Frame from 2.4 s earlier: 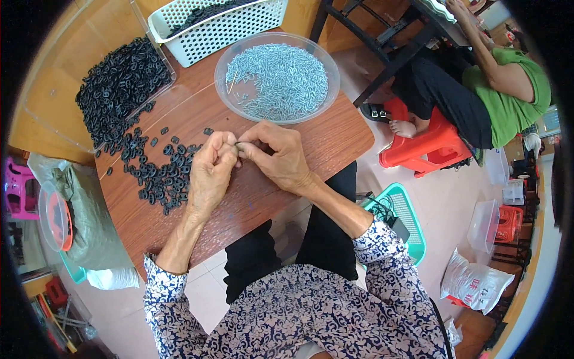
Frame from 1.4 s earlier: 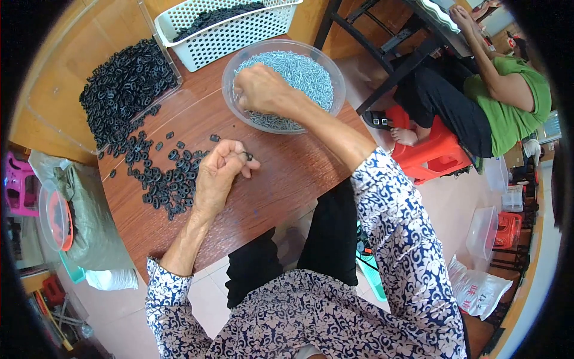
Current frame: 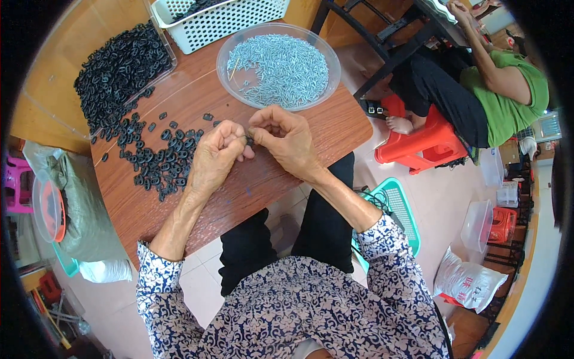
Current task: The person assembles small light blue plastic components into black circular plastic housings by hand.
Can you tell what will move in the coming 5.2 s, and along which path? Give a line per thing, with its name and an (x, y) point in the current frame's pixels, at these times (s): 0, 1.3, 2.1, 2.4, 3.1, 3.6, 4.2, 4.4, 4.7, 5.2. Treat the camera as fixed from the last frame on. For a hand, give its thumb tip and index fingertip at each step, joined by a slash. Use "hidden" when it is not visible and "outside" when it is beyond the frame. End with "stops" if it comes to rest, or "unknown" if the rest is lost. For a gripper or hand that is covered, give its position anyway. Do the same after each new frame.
small black plastic insert: (249, 139) (248, 137) (255, 138) (251, 137) (251, 129) (248, 128) (246, 130) (248, 129) (248, 127) hidden
black oval plastic housing: hidden hidden hidden (183, 125) (242, 130) (238, 121) (242, 124) stops
left hand: (240, 141)/(244, 142) (242, 139)/(243, 142) (175, 131)/(181, 119) (181, 133)/(182, 124) (235, 140)/(238, 137) (231, 122)/(234, 114) (234, 124)/(237, 116) (235, 124)/(239, 118) (236, 123)/(242, 126) (237, 125)/(245, 128)
right hand: (252, 133)/(252, 128) (251, 131)/(248, 132) (255, 137)/(254, 136) (253, 141)/(251, 139) (252, 130)/(245, 124) (252, 130)/(247, 122) (252, 132)/(246, 115) stops

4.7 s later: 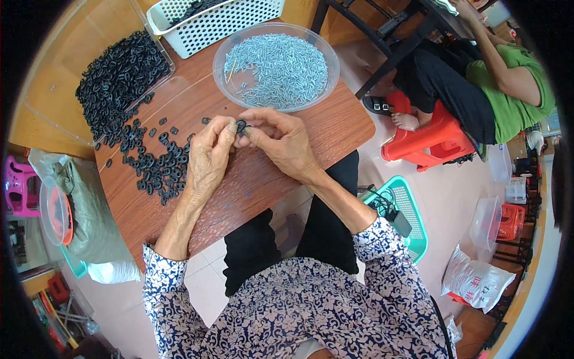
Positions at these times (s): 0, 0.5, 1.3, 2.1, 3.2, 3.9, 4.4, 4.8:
black oval plastic housing: (240, 127) (241, 129) (241, 127) (242, 129) (243, 136) stops
left hand: (233, 127)/(239, 129) (233, 129)/(242, 131) (230, 128)/(240, 134) (235, 130)/(240, 140) (229, 139)/(234, 152) (236, 130)/(232, 151) stops
right hand: (248, 133)/(240, 119) (249, 132)/(241, 119) (250, 133)/(245, 121) (250, 138)/(244, 122) (242, 153)/(233, 127) (242, 149)/(238, 133) stops

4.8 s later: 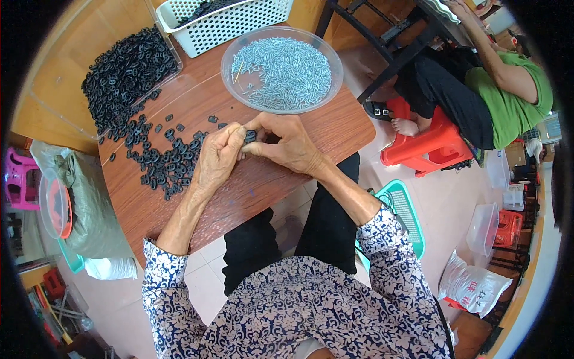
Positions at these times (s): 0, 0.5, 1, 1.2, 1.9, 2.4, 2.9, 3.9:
black oval plastic housing: (250, 136) (259, 128) (224, 43) (227, 42) (237, 41) (244, 39) hidden hidden
left hand: (243, 130)/(239, 151) (240, 125)/(245, 146) (190, 116)/(194, 113) (166, 128)/(167, 127) (224, 60)/(228, 57) (237, 42)/(246, 35) (230, 54)/(236, 48) (199, 39)/(202, 37)
right hand: (247, 148)/(248, 135) (249, 139)/(244, 133) (219, 55)/(221, 48) (244, 117)/(239, 105) (262, 132)/(258, 116) (266, 144)/(260, 132) (265, 149)/(259, 135) (269, 143)/(261, 135)

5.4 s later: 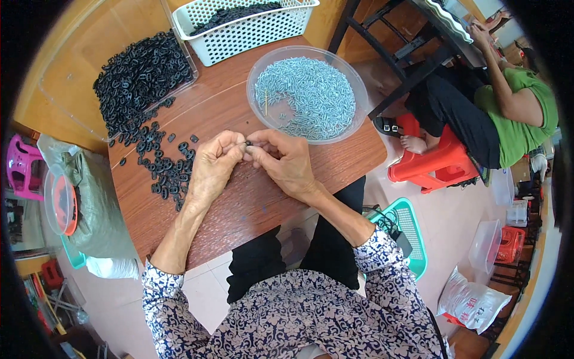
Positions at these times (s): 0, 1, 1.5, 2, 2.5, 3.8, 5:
small black plastic insert: (248, 144) (257, 155) (259, 155) (260, 155) (258, 156) (251, 154) (254, 154)
left hand: (241, 147)/(245, 146) (254, 155)/(256, 157) (255, 155)/(256, 159) (255, 155)/(256, 158) (254, 156)/(255, 159) (244, 153)/(250, 154) (247, 156)/(253, 156)
right hand: (251, 149)/(249, 143) (285, 94)/(283, 94) (276, 114)/(275, 112) (277, 108)/(274, 107) (270, 117)/(274, 116) (263, 149)/(259, 147) (262, 152)/(259, 152)

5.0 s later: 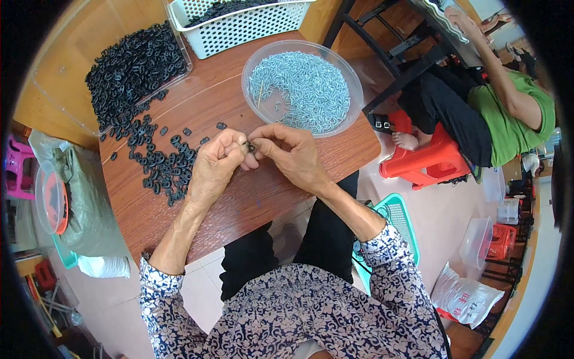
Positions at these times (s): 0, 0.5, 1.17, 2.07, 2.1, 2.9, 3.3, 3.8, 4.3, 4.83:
small black plastic insert: (249, 146) (249, 147) (245, 142) (245, 150) (244, 149) (239, 137) (242, 136) (237, 145) (234, 141) (232, 145)
left hand: (242, 149)/(248, 149) (242, 153)/(245, 153) (241, 147)/(245, 148) (180, 134)/(179, 133) (182, 131)/(181, 132) (227, 147)/(228, 133) (228, 148)/(228, 129) (222, 143)/(229, 139) (220, 139)/(226, 135) (217, 140)/(227, 142)
right hand: (257, 144)/(254, 144) (253, 141)/(251, 147) (249, 145)/(250, 148) (246, 153)/(244, 151) (245, 153)/(242, 150) (241, 141)/(236, 137) (244, 136)/(238, 136) (239, 148)/(237, 144) (237, 148)/(232, 143) (239, 147)/(233, 137)

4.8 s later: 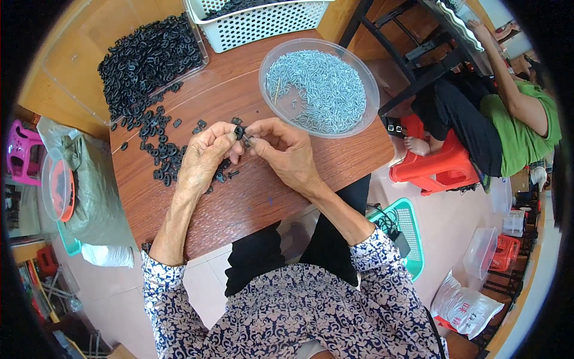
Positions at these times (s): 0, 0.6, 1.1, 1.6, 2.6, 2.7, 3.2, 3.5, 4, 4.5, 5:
black oval plastic housing: (239, 132) (241, 141) (246, 136) (246, 142) (250, 141) (250, 141) hidden hidden hidden hidden hidden
left hand: (232, 135)/(241, 137) (233, 143)/(233, 152) (239, 135)/(242, 150) (238, 134)/(241, 152) (242, 135)/(244, 156) (243, 135)/(245, 155) (240, 141)/(245, 155) (198, 119)/(200, 109) (173, 102)/(178, 93) (195, 77)/(199, 70) (184, 102)/(187, 96)
right hand: (253, 144)/(248, 133) (249, 149)/(244, 133) (250, 146)/(244, 129) (244, 156)/(238, 129) (246, 154)/(247, 138) (246, 154)/(247, 137) (259, 47)/(259, 43) (253, 75)/(252, 67) (276, 142)/(270, 132) (273, 142)/(267, 134) (274, 143)/(266, 135)

